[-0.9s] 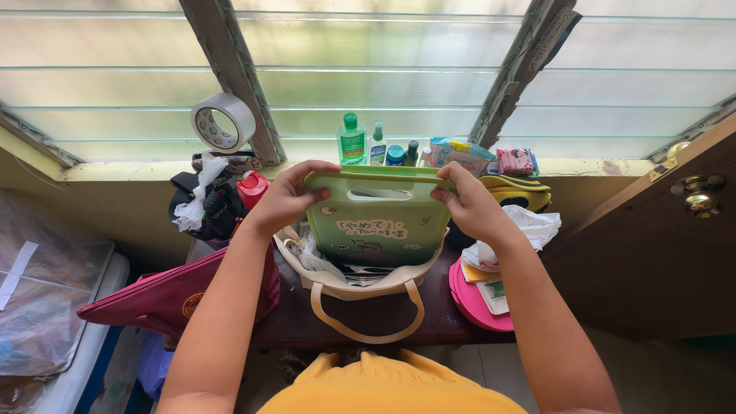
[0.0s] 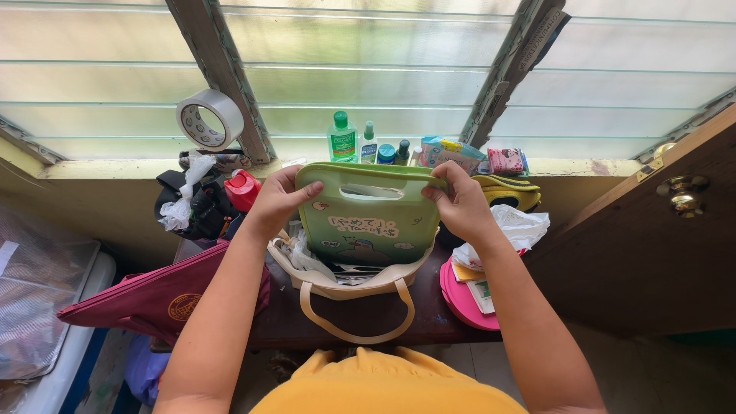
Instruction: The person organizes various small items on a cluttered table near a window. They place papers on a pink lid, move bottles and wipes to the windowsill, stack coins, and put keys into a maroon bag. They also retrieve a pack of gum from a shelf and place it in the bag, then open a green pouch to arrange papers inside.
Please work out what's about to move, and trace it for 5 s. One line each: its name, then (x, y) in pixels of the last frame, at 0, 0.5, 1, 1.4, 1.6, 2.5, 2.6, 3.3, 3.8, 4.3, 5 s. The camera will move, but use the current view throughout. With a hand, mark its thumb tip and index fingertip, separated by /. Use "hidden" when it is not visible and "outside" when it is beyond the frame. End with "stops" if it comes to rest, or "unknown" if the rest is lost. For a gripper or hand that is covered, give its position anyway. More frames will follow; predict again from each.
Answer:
left hand: (320, 185)/(326, 174) (323, 175)/(326, 170) (337, 177)/(331, 143) (411, 203)/(422, 168) (420, 199)/(426, 177) (326, 186)/(324, 175) (325, 186)/(322, 179) (318, 188)/(317, 177) (318, 196)/(319, 187) stops
right hand: (427, 189)/(434, 181) (426, 185)/(434, 178) (425, 195)/(432, 182) (423, 198)/(439, 180) (427, 200)/(451, 179) (420, 197)/(418, 187) (419, 195)/(417, 186) (412, 216)/(417, 196) (410, 216)/(418, 197) (408, 217)/(416, 206) (408, 220)/(416, 209)

